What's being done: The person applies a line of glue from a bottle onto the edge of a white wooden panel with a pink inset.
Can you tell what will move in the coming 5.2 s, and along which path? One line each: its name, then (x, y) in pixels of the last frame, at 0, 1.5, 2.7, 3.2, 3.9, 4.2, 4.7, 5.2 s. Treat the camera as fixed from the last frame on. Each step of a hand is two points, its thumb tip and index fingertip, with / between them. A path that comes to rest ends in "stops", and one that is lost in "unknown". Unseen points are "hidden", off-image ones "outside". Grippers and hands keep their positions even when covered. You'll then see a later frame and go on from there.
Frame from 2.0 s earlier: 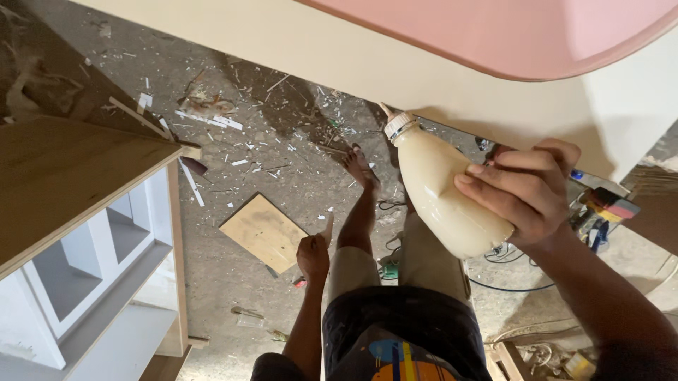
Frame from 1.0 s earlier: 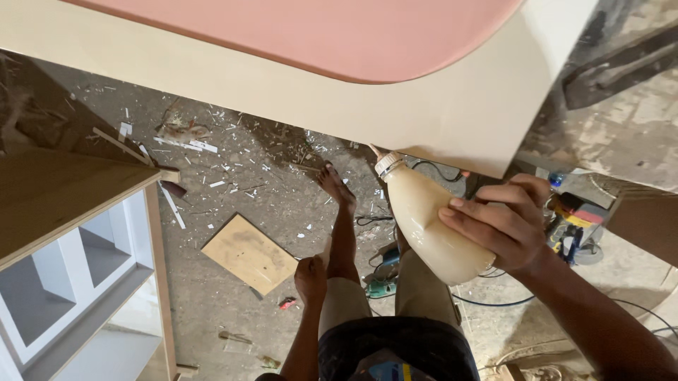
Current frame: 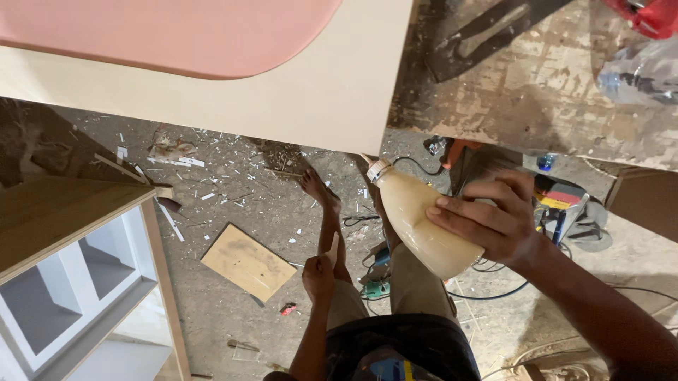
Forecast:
plastic glue bottle with nozzle: (424, 220) (75, 283) outside outside outside outside outside outside
small whitish rag: (332, 250) (214, 306) outside (119, 253) (124, 252) stops
left hand: (323, 258)/(323, 261) (186, 301)/(215, 293) outside (120, 264)/(120, 273) (124, 260)/(129, 263) (125, 261)/(123, 269) stops
right hand: (448, 219)/(433, 213) (71, 258)/(57, 268) outside outside outside outside outside outside

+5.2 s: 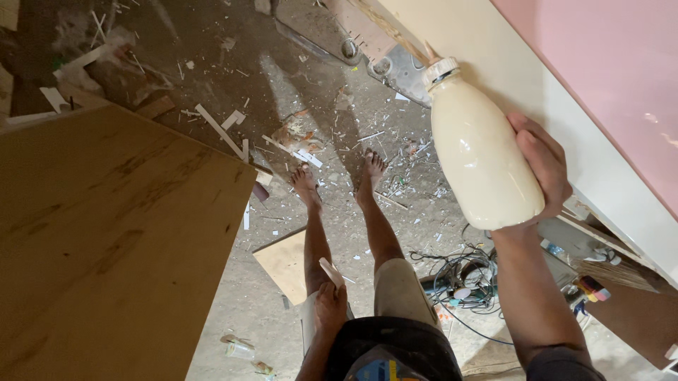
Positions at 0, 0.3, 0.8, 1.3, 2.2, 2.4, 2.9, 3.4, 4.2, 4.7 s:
plastic glue bottle with nozzle: (482, 149) (493, 160) (539, 193) (439, 253) (457, 137) (367, 54) (329, 22) (329, 25) (317, 51) (287, 166)
small whitish rag: (332, 274) (334, 275) (336, 274) (335, 259) (293, 231) (325, 238) (317, 236) (314, 236) (312, 237) (202, 188)
left hand: (341, 286)/(337, 293) (343, 287)/(338, 294) (345, 287)/(341, 293) (354, 292)/(350, 265) (303, 234)/(310, 243) (333, 242)/(331, 256) (324, 242)/(327, 252) (322, 242)/(323, 254) (321, 243)/(324, 252) (201, 208)/(218, 180)
right hand: (508, 158)/(528, 140) (511, 166)/(538, 150) (566, 210)/(585, 173) (463, 257)/(443, 228) (447, 168)/(464, 87) (338, 106)/(419, 0) (316, 69)/outside (314, 79)/outside (307, 97)/(343, 11) (288, 166)/(299, 141)

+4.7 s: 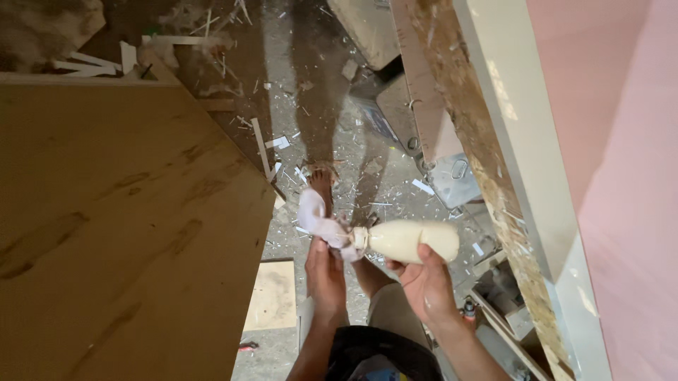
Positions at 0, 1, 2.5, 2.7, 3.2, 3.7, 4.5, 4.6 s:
plastic glue bottle with nozzle: (408, 241) (453, 157) (477, 10) (482, 12) (480, 5) (476, 0) (384, 142) (395, 148)
small whitish rag: (324, 225) (268, 192) (323, 209) (324, 211) (324, 209) (325, 210) (219, 87) (250, 102)
left hand: (322, 242)/(334, 223) (292, 193)/(297, 194) (334, 222)/(333, 229) (335, 223)/(332, 230) (334, 222)/(331, 230) (335, 223)/(333, 230) (260, 120)/(281, 105) (273, 126)/(295, 111)
right hand: (422, 247)/(416, 224) (429, 159)/(487, 111) (436, 46)/outside (436, 51)/outside (439, 46)/outside (439, 39)/outside (406, 136)/(373, 130) (424, 142)/(378, 143)

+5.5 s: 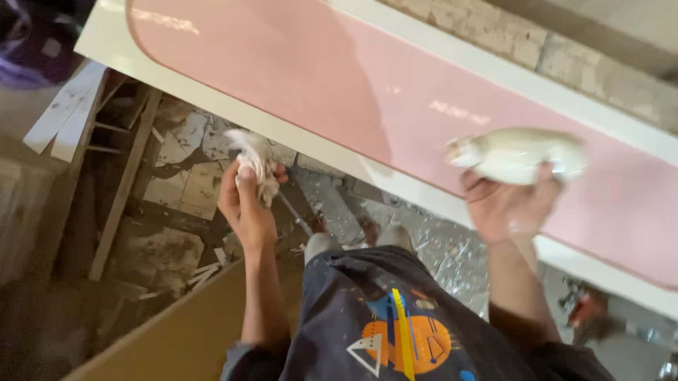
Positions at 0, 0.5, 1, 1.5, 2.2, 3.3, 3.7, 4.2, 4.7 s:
plastic glue bottle with nozzle: (519, 156) (432, 107) (342, 76) outside outside outside outside stops
small whitish rag: (256, 165) (231, 40) (199, 46) (122, 155) (74, 153) hidden hidden hidden hidden
left hand: (245, 167)/(244, 149) (246, 37)/(241, 45) (205, 32)/(212, 43) (125, 134)/(131, 149) (87, 131)/(94, 143) (30, 56)/(27, 58) (28, 55)/(34, 58) (31, 39)/(14, 38) (28, 36)/(12, 36)
right hand: (541, 162)/(501, 132) (457, 106)/(423, 93) (347, 64)/(347, 63) outside outside outside outside outside outside

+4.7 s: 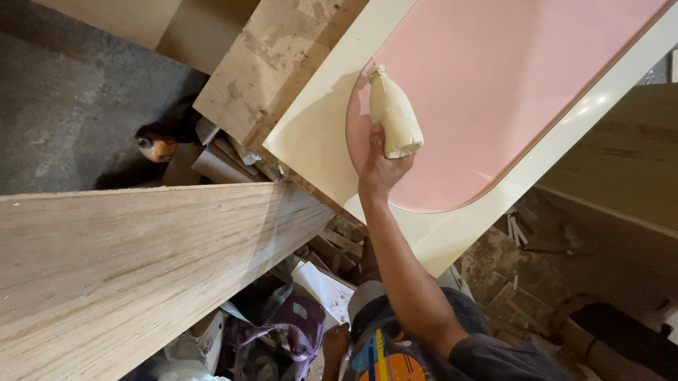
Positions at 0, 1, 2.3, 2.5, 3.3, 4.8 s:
plastic glue bottle with nozzle: (394, 114) (390, 118) (397, 120) (401, 114) (385, 138) (392, 178)
left hand: (346, 325)/(347, 339) (347, 326)/(350, 338) (349, 325)/(352, 338) (349, 323)/(352, 336) (351, 320)/(353, 332) (367, 318)/(370, 332)
right hand: (377, 126)/(397, 122) (373, 128)/(393, 125) (382, 130)/(392, 125) (386, 124)/(396, 122) (369, 152)/(379, 145) (380, 202)/(402, 173)

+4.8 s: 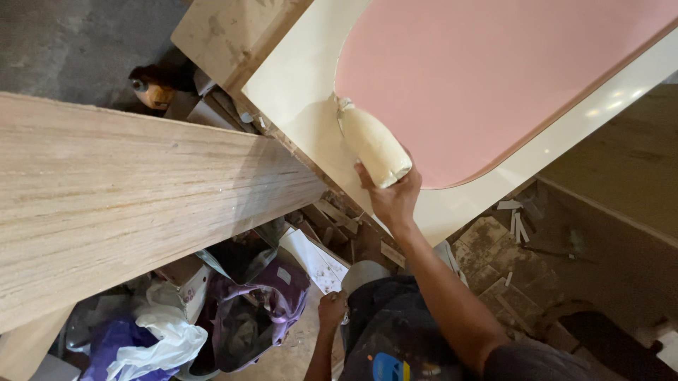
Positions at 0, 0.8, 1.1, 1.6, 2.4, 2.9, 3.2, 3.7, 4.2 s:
plastic glue bottle with nozzle: (373, 143) (381, 80) (400, 59) (447, 46) (606, 311) outside outside outside outside
small whitish rag: (345, 314) hidden hidden hidden outside outside outside outside outside
left hand: (343, 291)/(345, 305) (339, 291)/(340, 304) (337, 290)/(340, 303) (339, 289)/(338, 302) outside/(527, 366) outside outside outside outside
right hand: (356, 167)/(386, 138) (360, 97)/(372, 94) (377, 74)/(391, 72) (447, 69)/(443, 65) (650, 342)/(588, 277) outside outside outside outside

